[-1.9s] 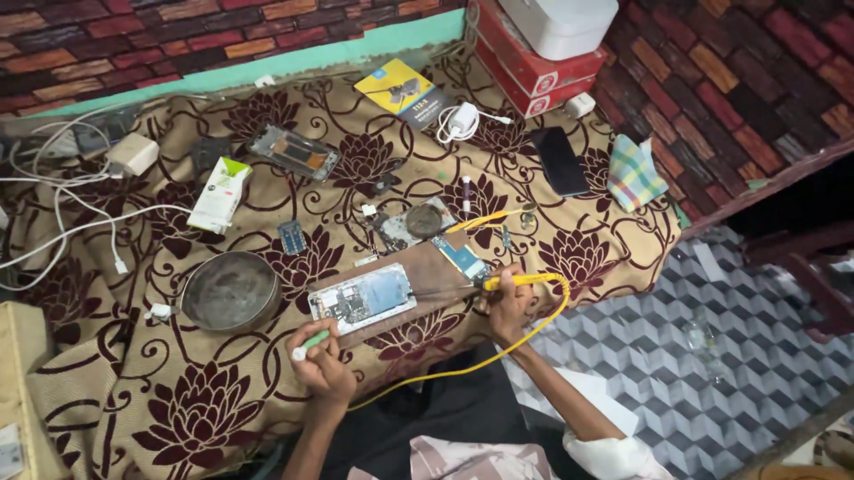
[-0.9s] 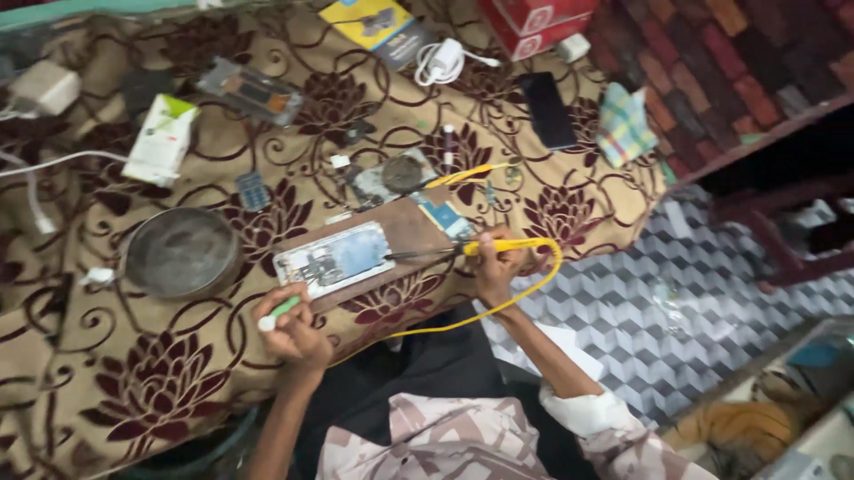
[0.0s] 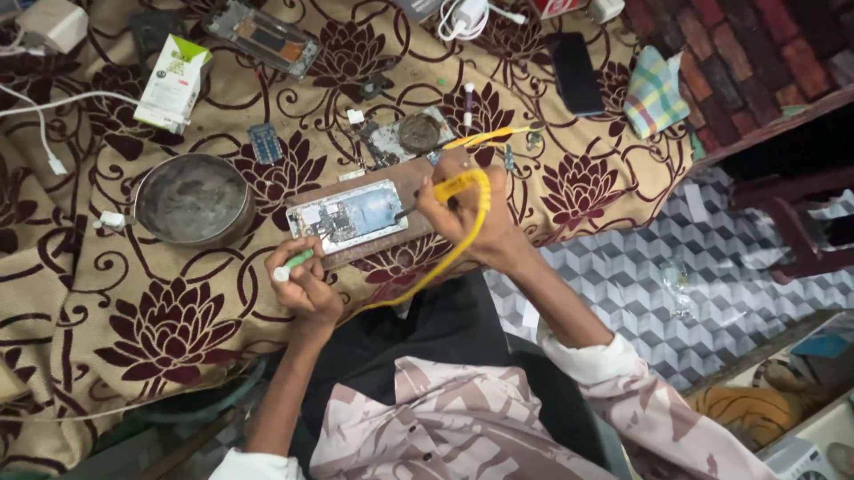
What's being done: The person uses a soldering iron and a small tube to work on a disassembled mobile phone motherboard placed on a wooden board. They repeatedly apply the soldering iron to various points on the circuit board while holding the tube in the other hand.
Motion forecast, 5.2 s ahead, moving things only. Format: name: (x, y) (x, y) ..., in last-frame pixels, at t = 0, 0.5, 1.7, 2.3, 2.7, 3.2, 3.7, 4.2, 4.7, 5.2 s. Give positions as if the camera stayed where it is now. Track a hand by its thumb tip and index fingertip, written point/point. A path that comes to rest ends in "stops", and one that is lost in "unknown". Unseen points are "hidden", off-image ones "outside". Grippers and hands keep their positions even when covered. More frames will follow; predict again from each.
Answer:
yellow soldering iron: (446, 189) (432, 177) (430, 179) (431, 179) (440, 179) (449, 174) (439, 191) (526, 146) (479, 143) (473, 146)
small green and white tube-shaped tool: (292, 264) (294, 271) (317, 253) (333, 241) (280, 226) (283, 236) (284, 249) (276, 245) stops
left hand: (296, 270)/(298, 243) (298, 272)/(302, 245) (312, 259)/(332, 248) (326, 256)/(342, 239) (279, 227)/(285, 220) (280, 242)/(285, 231) (285, 252)/(291, 241) (277, 253)/(282, 241) (272, 251)/(283, 239) (269, 250)/(281, 239)
right hand: (432, 190)/(429, 190) (411, 173)/(420, 176) (416, 172)/(412, 157) (415, 176)/(428, 183) (415, 195)/(427, 192) (424, 174)/(440, 182) (417, 188)/(442, 195) (543, 138)/(532, 149) (481, 135)/(480, 139) (467, 139)/(468, 141)

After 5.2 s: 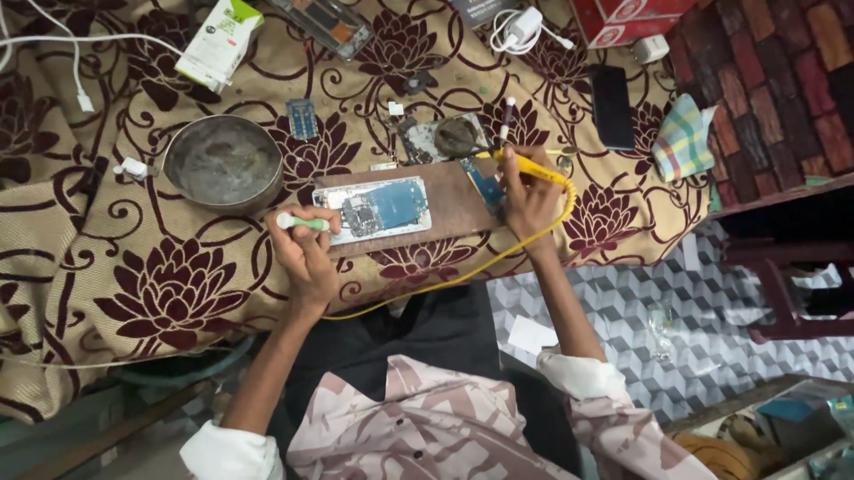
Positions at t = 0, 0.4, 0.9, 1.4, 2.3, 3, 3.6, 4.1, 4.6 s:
yellow soldering iron: (512, 160) (507, 162) (525, 178) (512, 215) (523, 225) (519, 226) stops
right hand: (508, 153)/(507, 154) (502, 153)/(502, 150) (519, 168)/(517, 162) (527, 210)/(511, 208) (543, 217)/(539, 216) (545, 217)/(532, 217) (539, 217)/(531, 215) stops

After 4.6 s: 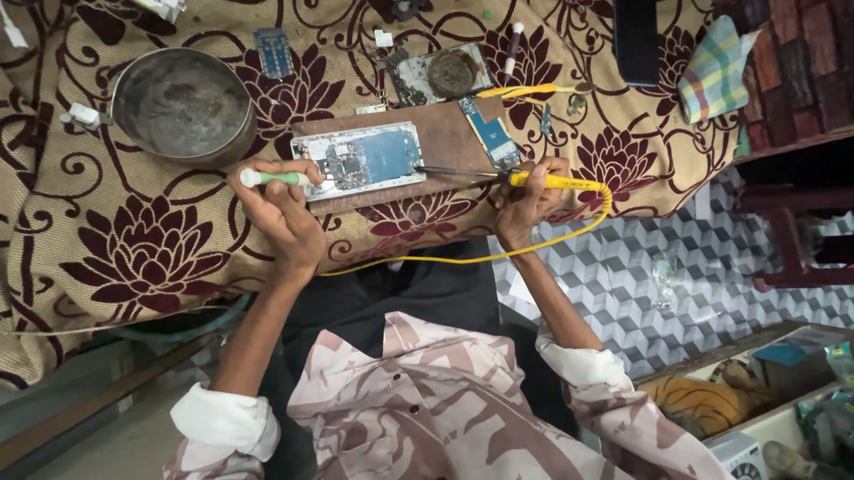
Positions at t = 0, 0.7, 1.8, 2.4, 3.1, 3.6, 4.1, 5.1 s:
yellow soldering iron: (519, 179) (511, 177) (496, 158) (497, 166) (520, 179) (553, 99) (529, 92) (524, 85)
left hand: (273, 180)/(279, 171) (272, 185)/(277, 168) (273, 191)/(282, 172) (270, 191)/(279, 173) (272, 187)/(281, 172) (267, 181)/(269, 154) (267, 179)/(279, 162) (273, 179)/(281, 167)
right hand: (544, 169)/(537, 171) (534, 165)/(534, 166) (475, 135)/(482, 143) (476, 145)/(481, 151) (550, 156)/(543, 157) (574, 86)/(565, 92) (536, 73)/(541, 86) (532, 70)/(535, 78)

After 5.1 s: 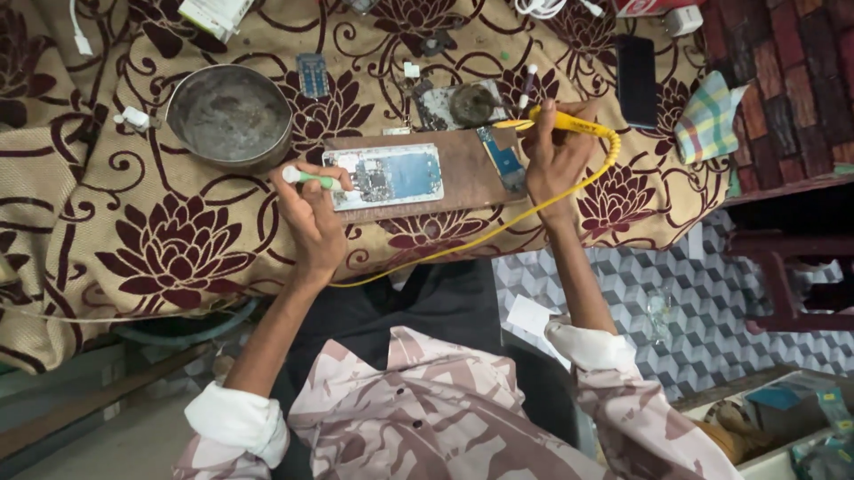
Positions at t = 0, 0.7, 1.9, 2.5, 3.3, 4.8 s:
yellow soldering iron: (540, 116) (537, 120) (530, 207) (531, 205) (529, 200) (520, 184)
right hand: (548, 103)/(549, 110) (545, 106)/(546, 116) (555, 192)/(541, 196) (552, 193)/(542, 198) (546, 183)/(541, 190) (497, 160)/(505, 190)

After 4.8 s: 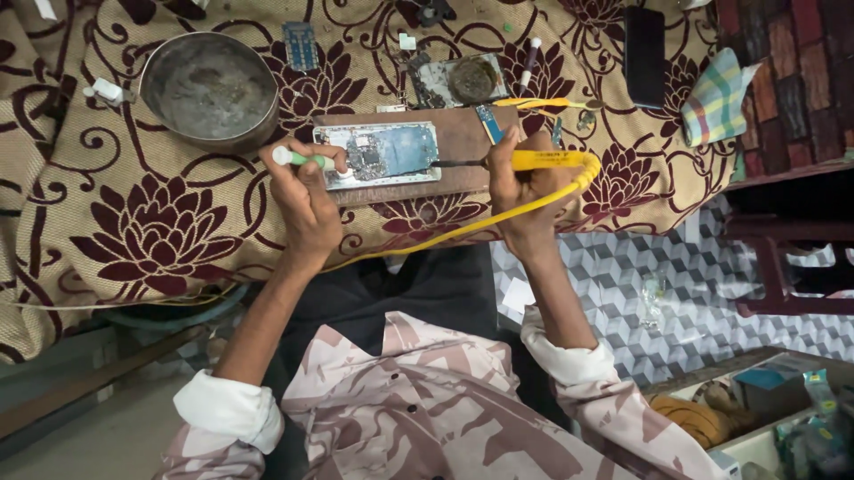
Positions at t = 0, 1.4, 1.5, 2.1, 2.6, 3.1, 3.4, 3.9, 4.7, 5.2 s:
yellow soldering iron: (523, 160) (545, 159) (545, 160) (564, 122) (543, 118) (537, 115) (534, 112) (533, 115) (569, 143) (524, 190)
small green and white tube-shaped tool: (300, 159) (288, 157) (288, 156) (280, 149) stops
left hand: (305, 163)/(308, 153) (295, 163)/(299, 151) (294, 161)/(298, 148) (287, 153)/(289, 143) (286, 152)/(287, 139) (291, 149)/(295, 140) stops
right hand: (499, 133)/(507, 166) (557, 144)/(548, 171) (553, 144)/(546, 163) (591, 114)/(564, 124) (557, 112)/(548, 114) (546, 108)/(537, 108) (544, 109)/(534, 107) (545, 105)/(534, 103) (600, 133)/(565, 144) (552, 183)/(529, 183)

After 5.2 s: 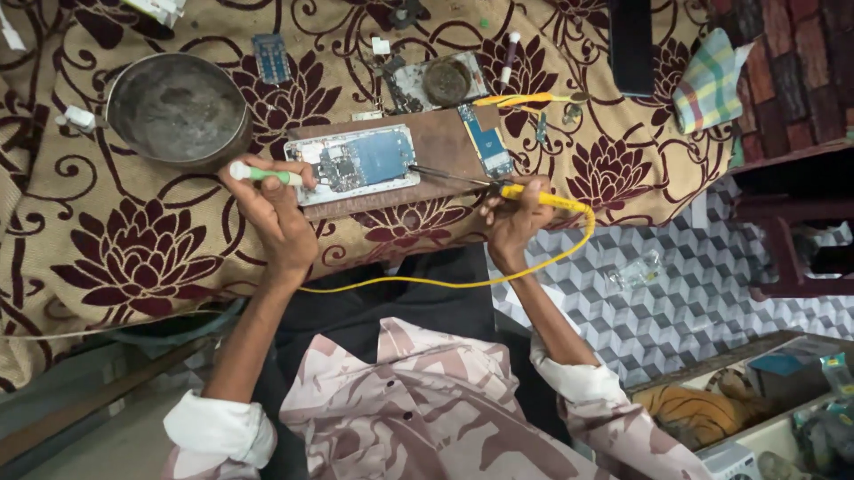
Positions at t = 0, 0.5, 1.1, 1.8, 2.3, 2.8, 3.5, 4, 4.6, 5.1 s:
yellow soldering iron: (512, 192) (516, 186) (516, 189) (513, 188) (510, 188) (519, 184) (513, 184) (513, 181) (510, 179) (478, 177)
right hand: (539, 183)/(517, 184) (540, 178)/(518, 181) (542, 180)/(519, 186) (538, 176)/(516, 181) (537, 177)/(517, 181) (545, 173)/(523, 177) (537, 174)/(517, 178) (539, 174)/(515, 174) (532, 179)/(510, 171) (498, 168)/(481, 168)

